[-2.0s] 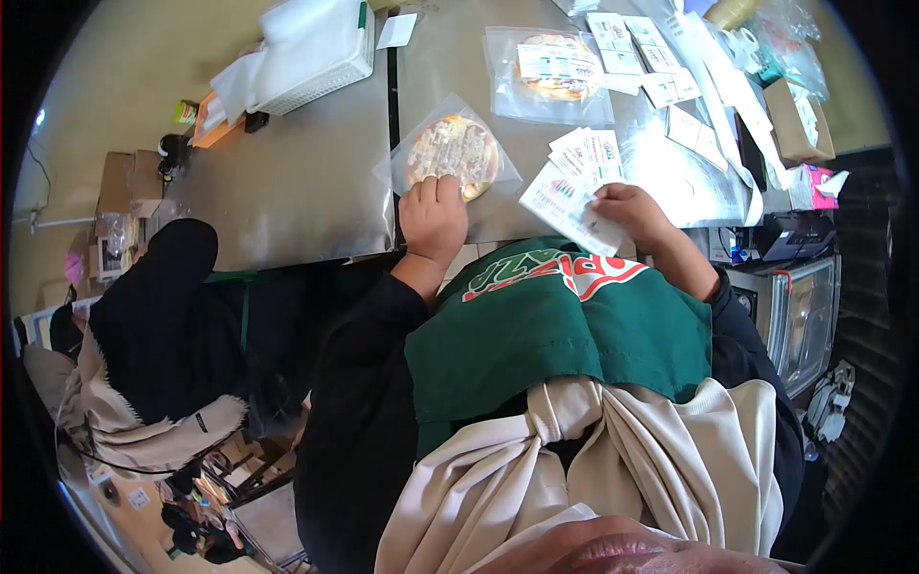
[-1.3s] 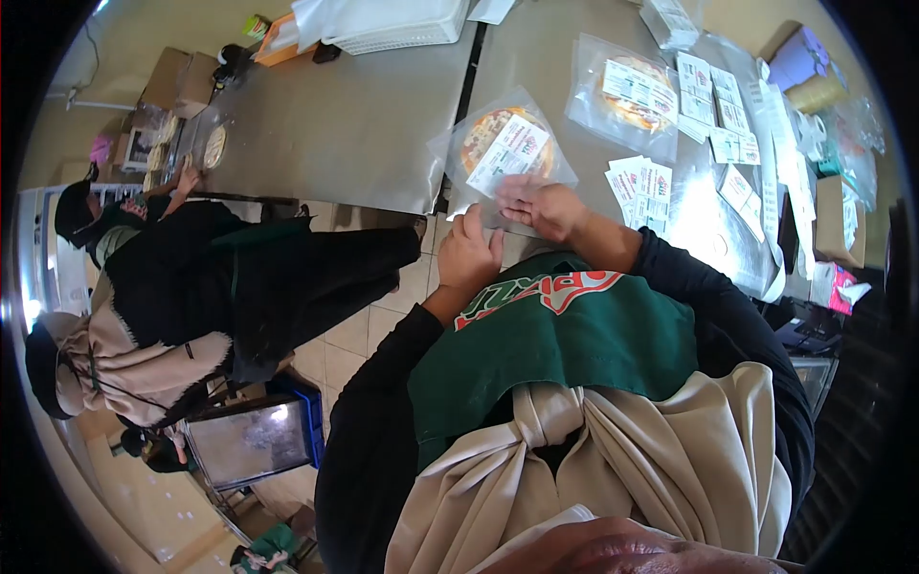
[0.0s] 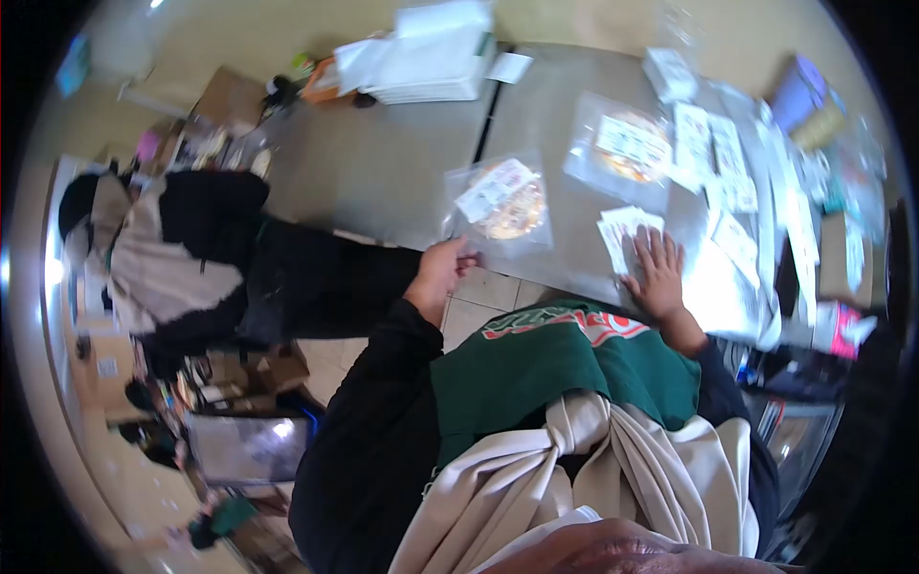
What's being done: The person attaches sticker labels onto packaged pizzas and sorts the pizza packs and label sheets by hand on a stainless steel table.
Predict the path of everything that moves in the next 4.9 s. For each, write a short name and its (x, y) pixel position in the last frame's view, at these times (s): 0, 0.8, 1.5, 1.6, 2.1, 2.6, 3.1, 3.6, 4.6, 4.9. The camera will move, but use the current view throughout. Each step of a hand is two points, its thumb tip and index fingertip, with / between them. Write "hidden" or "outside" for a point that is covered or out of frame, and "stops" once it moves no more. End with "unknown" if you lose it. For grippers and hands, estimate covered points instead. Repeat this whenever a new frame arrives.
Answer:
small pizza in clear plastic bag: (504, 202) (645, 126) (622, 138) (623, 136) (615, 140) (591, 130) (604, 93) (614, 72) stops
white printed pizza label: (494, 189) (569, 147) (627, 116) (629, 118) (632, 119) (598, 108) (609, 72) hidden hidden hidden
left hand: (461, 239)/(459, 246) (618, 100)/(612, 105) (592, 158)/(582, 160) (591, 156)/(588, 161) (598, 142)/(595, 145) (552, 137)/(554, 137) (568, 113)/(541, 103) (766, 466)/(842, 466) (577, 429)/(615, 508) (511, 424)/(543, 485)

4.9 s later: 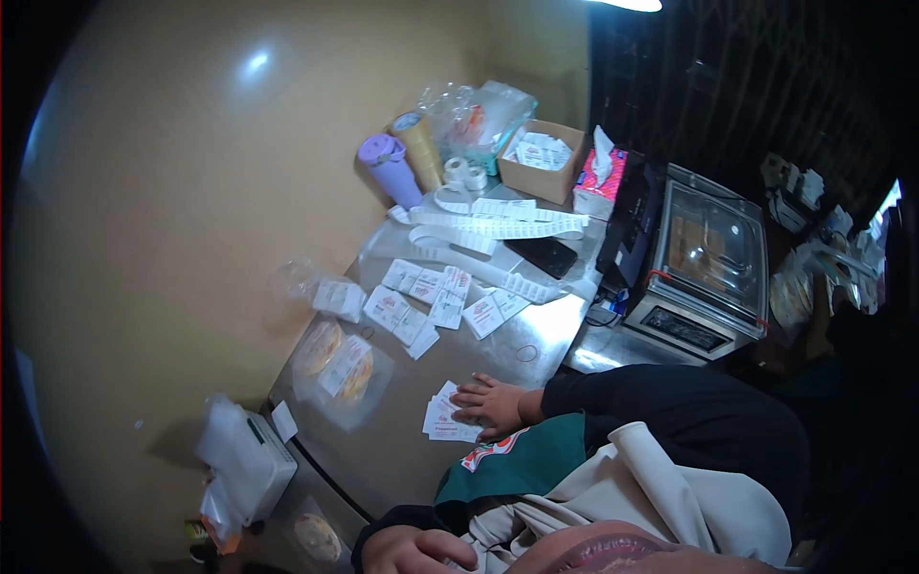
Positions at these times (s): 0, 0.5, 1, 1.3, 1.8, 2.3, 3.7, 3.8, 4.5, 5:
small pizza in clear plastic bag: (317, 537) (317, 537) (317, 537) (317, 537) (312, 522) (393, 478) (405, 473) stops
white printed pizza label: hidden hidden hidden hidden (476, 407) (459, 424) (390, 478) stops
left hand: outside outside (383, 544)/(367, 547) (338, 572)/(312, 571) (287, 536)/(275, 526) (408, 509)/(394, 506) (391, 514)/(380, 518) stops
right hand: (483, 436)/(454, 415) (482, 436)/(453, 413) (474, 422)/(460, 394) (473, 421)/(461, 393) (475, 406)/(470, 377) (461, 423)/(467, 425) outside outside outside outside

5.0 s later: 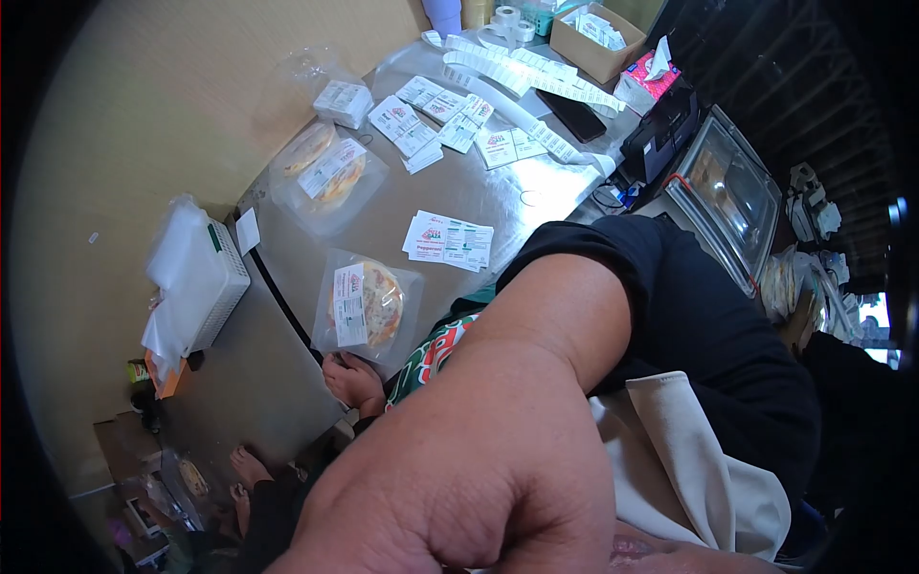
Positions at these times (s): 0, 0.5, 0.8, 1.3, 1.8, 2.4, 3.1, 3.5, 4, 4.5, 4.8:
right hand: outside outside (372, 235)/(368, 235) (450, 269)/(428, 238) (457, 265)/(433, 234) (457, 265)/(441, 230) (459, 269)/(439, 232) (458, 271)/(438, 233) stops

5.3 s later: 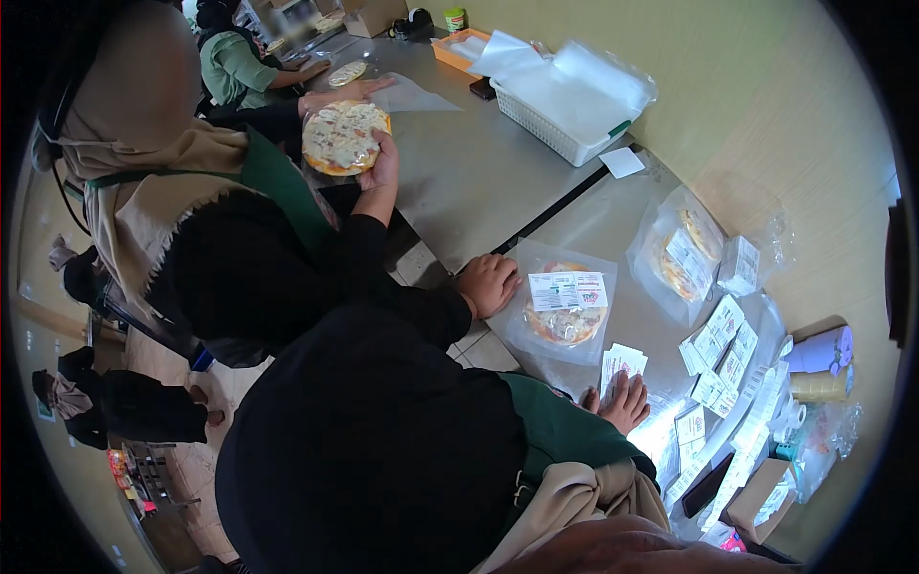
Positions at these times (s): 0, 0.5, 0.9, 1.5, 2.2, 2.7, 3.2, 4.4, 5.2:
small pizza in clear plastic bag: (345, 138) (345, 138) (345, 138) (345, 138) (345, 138) (345, 138) (345, 138) (345, 138) (494, 194)
white printed pizza label: hidden hidden hidden hidden hidden hidden hidden (623, 376) (628, 403)
left hand: (515, 279)/(512, 271) (517, 280)/(513, 274) (518, 281)/(513, 273) (518, 279)/(514, 272) (518, 280)/(513, 273) (516, 280)/(514, 272) (516, 282)/(513, 273) (514, 281)/(510, 270) (453, 188)/(457, 160)

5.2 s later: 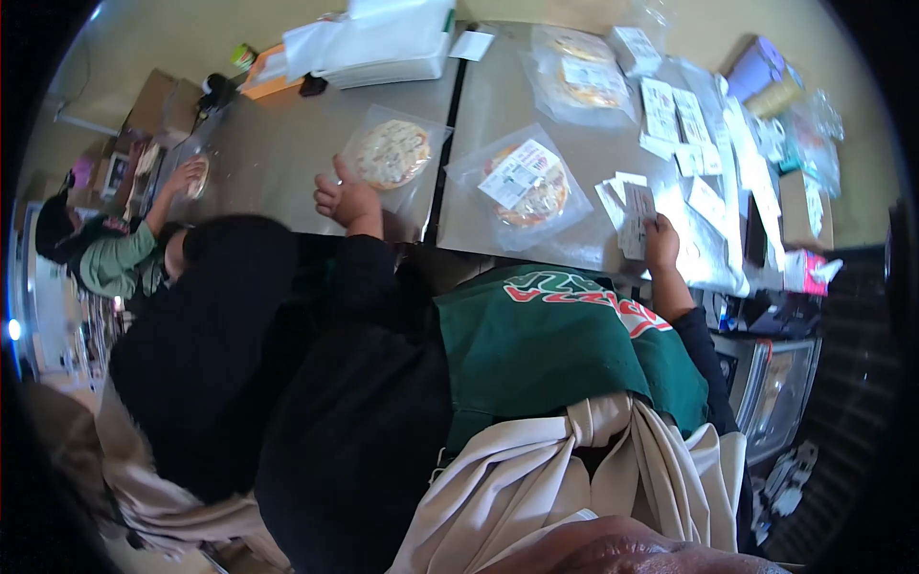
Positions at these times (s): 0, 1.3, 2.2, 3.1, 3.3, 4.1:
small pizza in clear plastic bag: (392, 154) (563, 177) (543, 177) (541, 150) stops
white printed pizza label: (638, 221) (546, 216) (536, 172) (543, 143) stops
left hand: (356, 179)/(340, 155) (523, 210)/(527, 190) (502, 242)/(511, 216) (462, 201)/(462, 188) stops
right hand: (646, 221)/(649, 216) (567, 221)/(563, 224) (626, 231)/(655, 203) stops

